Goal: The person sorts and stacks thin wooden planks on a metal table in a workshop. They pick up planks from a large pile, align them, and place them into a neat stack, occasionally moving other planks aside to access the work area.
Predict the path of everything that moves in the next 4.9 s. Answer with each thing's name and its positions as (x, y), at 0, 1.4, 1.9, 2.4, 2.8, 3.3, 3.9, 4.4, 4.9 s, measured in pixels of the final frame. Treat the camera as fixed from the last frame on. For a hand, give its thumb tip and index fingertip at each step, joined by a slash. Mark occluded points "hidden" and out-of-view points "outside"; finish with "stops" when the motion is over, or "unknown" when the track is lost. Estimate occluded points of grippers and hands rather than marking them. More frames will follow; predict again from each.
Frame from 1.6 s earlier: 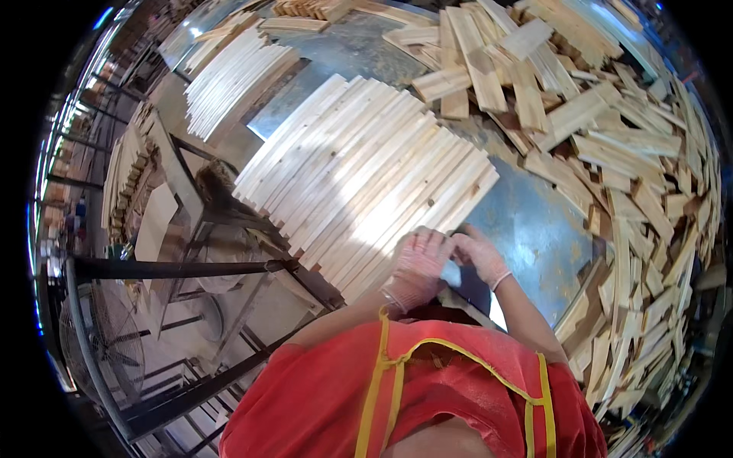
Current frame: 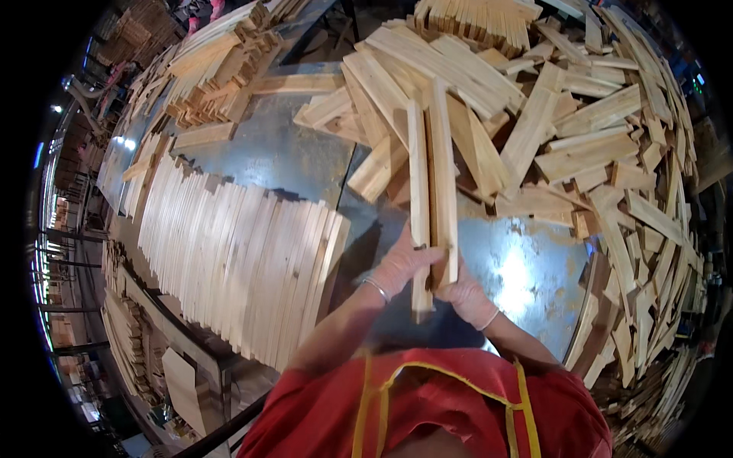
pale wooden plank: (419, 204) (326, 297) (326, 297) (326, 297) hidden hidden hidden hidden hidden
pale wooden plank: (442, 183) (338, 298) (338, 298) (338, 298) hidden hidden hidden hidden hidden
tan wooden plank: (433, 69) (428, 66) (464, 216) (389, 294) (347, 298) (340, 300) stops
pale wooden plank: (472, 71) (448, 63) (489, 195) (434, 307) (385, 322) (624, 112) hidden hidden hidden
tan wooden plank: hidden hidden (444, 83) (444, 83) (444, 83) (444, 83) (454, 89) (444, 263) (438, 309)
yellowish knotted plank: hidden hidden hidden hidden hidden (419, 89) (419, 89) (428, 254) (382, 331)
left hand: (422, 249)/(422, 229) (394, 313)/(381, 282) (434, 304)/(429, 283) (374, 354)/(372, 338) (342, 337)/(329, 318) (372, 321)/(357, 292) (396, 319)/(376, 301) (431, 307)/(438, 295) (380, 358)/(389, 347)
right hand: (437, 280)/(442, 242) (450, 124)/(465, 84) (477, 269)/(475, 231) (428, 349)/(429, 323) (399, 353)/(393, 327) (612, 163)/(606, 160) (468, 113)/(472, 111) (439, 323)/(429, 317) (432, 327)/(439, 309)

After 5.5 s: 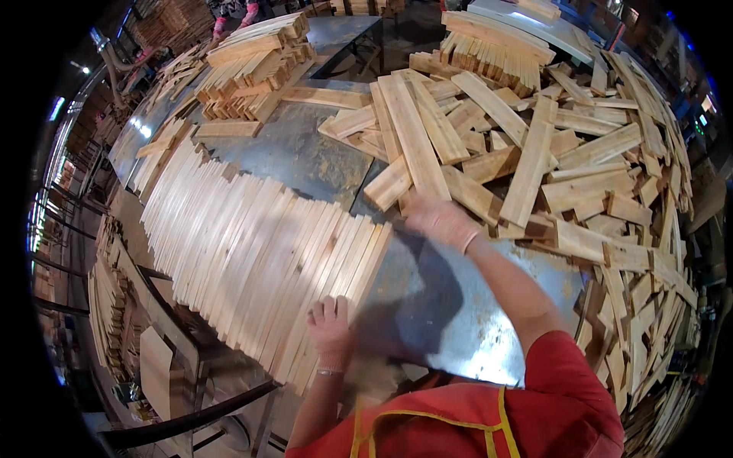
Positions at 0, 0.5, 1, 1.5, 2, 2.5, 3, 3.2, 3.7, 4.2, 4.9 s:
long pale wooden plank: (413, 135) (399, 148) (472, 178) (446, 280) (371, 306) (364, 310) hidden hidden hidden hidden hidden
yellowish knotted plank: (439, 118) (425, 120) (486, 152) (487, 229) (391, 289) (375, 309) hidden hidden hidden hidden hidden
knotted wooden plank: hidden hidden hidden (496, 265) (496, 265) (474, 282) (399, 293) (390, 286) (385, 286) hidden hidden
tan wooden plank: hidden hidden hidden hidden (461, 246) (461, 246) (449, 292) (410, 286) (395, 287) hidden hidden
tan wooden plank: hidden hidden hidden hidden (435, 173) (435, 173) (435, 173) (435, 173) (452, 203) (418, 293) (389, 313)
long pale wooden plank: hidden hidden hidden hidden (524, 189) (524, 189) (524, 189) (524, 189) (524, 189) (524, 189) (471, 237)
left hand: (358, 320)/(343, 294) (381, 171)/(374, 176) (471, 217)/(470, 209) (429, 342)/(432, 332) (360, 364)/(347, 344) (436, 350)/(411, 312) (421, 346)/(408, 329) (411, 342)/(381, 319) (377, 335)/(364, 306) (407, 335)/(393, 303) (463, 294)/(446, 276)
right hand: (412, 222)/(412, 211) (459, 170)/(460, 166) (498, 194)/(496, 180) (474, 296)/(496, 262) (376, 361)/(384, 341) (482, 293)/(497, 272) (446, 314)/(453, 292) (418, 333)/(410, 314) (488, 261)/(480, 242) (394, 398)/(395, 380) (466, 330)/(474, 291)

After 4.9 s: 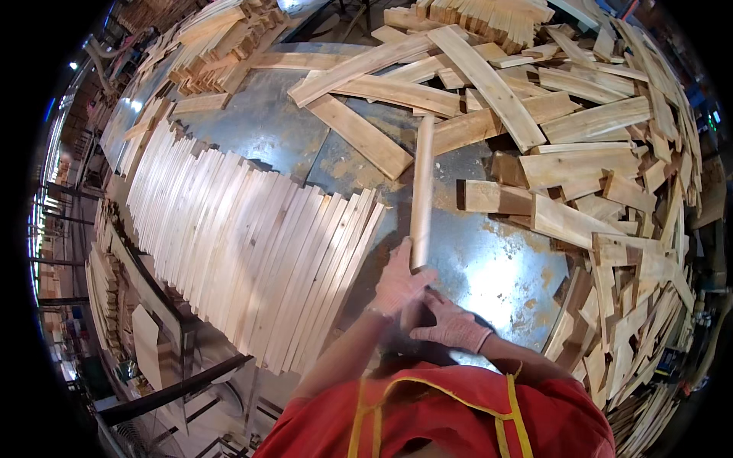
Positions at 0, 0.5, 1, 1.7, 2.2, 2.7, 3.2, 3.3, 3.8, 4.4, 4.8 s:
long pale wooden plank: (420, 212) (357, 267) (357, 267) hidden hidden hidden hidden hidden hidden hidden hidden
tan wooden plank: (399, 93) (379, 93) (383, 87) (298, 211) (239, 251) (239, 251) (239, 251) (239, 251) (240, 240) (219, 262) (219, 262)
reddish wooden plank: hidden hidden hidden hidden hidden (237, 274) (217, 270) (217, 270) (216, 267) (202, 275) (202, 275)
golden wooden plank: (357, 134) (357, 134) (357, 134) (357, 134) (357, 134) (357, 134) (334, 122) (332, 121) (404, 232) (340, 314) hidden
bundle of pale planks: hidden hidden hidden hidden hidden hidden hidden hidden hidden (348, 273) (397, 270)
left hand: (421, 271)/(406, 249) (336, 325)/(333, 312) (337, 321)/(334, 310) (358, 264)/(347, 249) (315, 300)/(287, 277) (241, 261)/(246, 245) (341, 303)/(336, 283) (342, 309)/(339, 288) (254, 279)/(239, 261) (254, 342)/(265, 343) (318, 353)/(320, 345)
right hand: (422, 312)/(435, 268) (433, 114)/(435, 86) (438, 116)/(438, 88) (364, 291)/(356, 263) (375, 175)/(389, 156) (333, 321)/(359, 285) (386, 166)/(395, 131) (378, 169)/(386, 134) (431, 331)/(423, 298) (358, 315)/(364, 305) (404, 284)/(423, 263)

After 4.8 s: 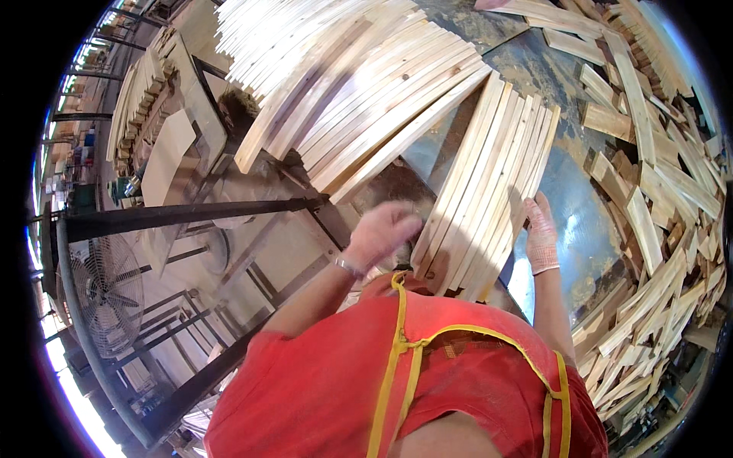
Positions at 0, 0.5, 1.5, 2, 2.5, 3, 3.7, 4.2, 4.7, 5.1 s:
bundle of pale planks: (487, 189) (492, 175) (468, 173) (453, 159) (451, 175) (465, 170) (465, 170) (465, 170) (457, 157) (435, 142)
tan wooden plank: hidden hidden hidden hidden (435, 160) (544, 185) (542, 185) (376, 134) hidden hidden
pale wooden plank: hidden hidden hidden hidden hidden hidden (463, 115) (357, 145) hidden hidden
left hand: (421, 221)/(412, 216) (510, 156)/(466, 127) (406, 170)/(415, 159) (380, 218)/(381, 234) (375, 233)/(373, 213) (336, 201)/(347, 210) (411, 205)/(415, 165) (445, 176)/(452, 155) (417, 141)/(403, 118) (355, 150)/(348, 152)
right hand: (529, 196)/(535, 191) (540, 162)/(537, 160) (488, 216)/(507, 198) (478, 191)/(485, 175) (494, 122)/(484, 106) (541, 191)/(553, 187) (534, 198)/(548, 178) (471, 213)/(465, 155) (466, 186)/(475, 182) (449, 184)/(449, 192)

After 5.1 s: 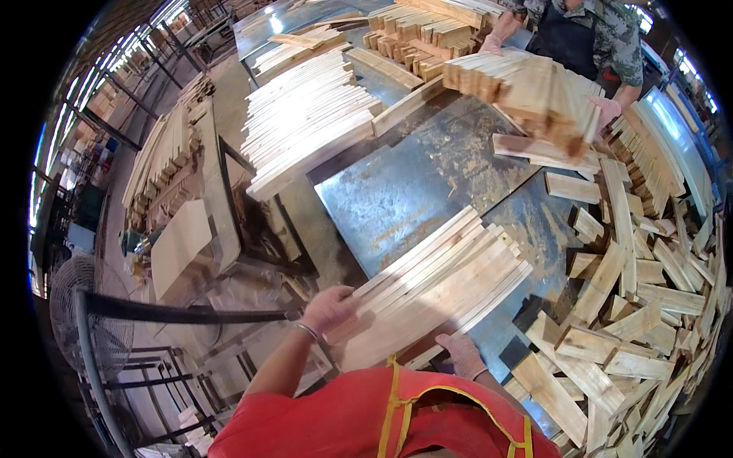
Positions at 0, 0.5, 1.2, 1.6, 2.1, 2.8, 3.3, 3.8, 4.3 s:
bundle of pale planks: (433, 289) (374, 223) (378, 218) (357, 182) (346, 181) stops
pale wooden plank: (410, 104) (410, 104) (348, 157) hidden hidden hidden hidden hidden hidden
golden wooden plank: (384, 68) (384, 68) (384, 68) (384, 68) (385, 73) (381, 73) (429, 179) (366, 201) (366, 201)
long tan wooden plank: hidden (490, 94) (490, 94) (490, 94) (492, 90) (532, 169) (468, 239) (374, 213) (374, 213)
yellowish knotted plank: hidden hidden hidden hidden hidden hidden (564, 325) (540, 315) (532, 278)
left hand: (361, 303)/(354, 299) (316, 203)/(309, 205) (305, 183)/(301, 174) (348, 161)/(349, 139) (395, 83)/(394, 76) (367, 66)/(377, 66) (409, 203)/(421, 185) (362, 230)/(370, 198) (423, 275)/(441, 242)
right hand: (440, 337)/(439, 340) (383, 243)/(385, 243) (380, 239)/(381, 253) (353, 225)/(363, 225) (510, 139)/(524, 131) (536, 218)/(531, 223) (414, 278)/(412, 280) (504, 311)/(523, 307) (455, 301)/(471, 291)

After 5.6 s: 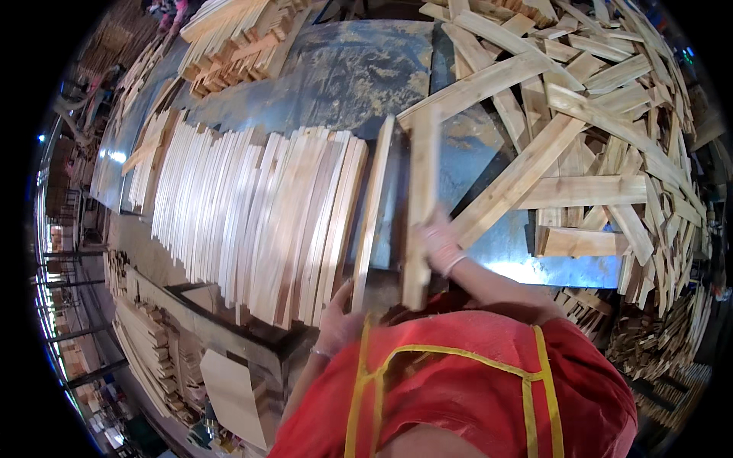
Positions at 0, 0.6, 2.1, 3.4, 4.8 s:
yellowish knotted plank: (372, 218) (350, 218) hidden hidden hidden
pale wooden plank: (421, 206) (364, 218) hidden hidden hidden
wide pale wooden plank: (515, 181) (497, 166) (450, 173) (544, 133) (366, 228)
yellowish knotted plank: hidden (561, 119) hidden (585, 162) hidden
left hand: (368, 313)/(354, 286) (427, 243)/(420, 201) (435, 235)/(442, 214) (495, 218)/(500, 208) (475, 225)/(463, 201)
right hand: (413, 230)/(421, 210) (555, 129)/(550, 92) (476, 231)/(461, 226) (574, 188)/(572, 178) (532, 263)/(532, 226)

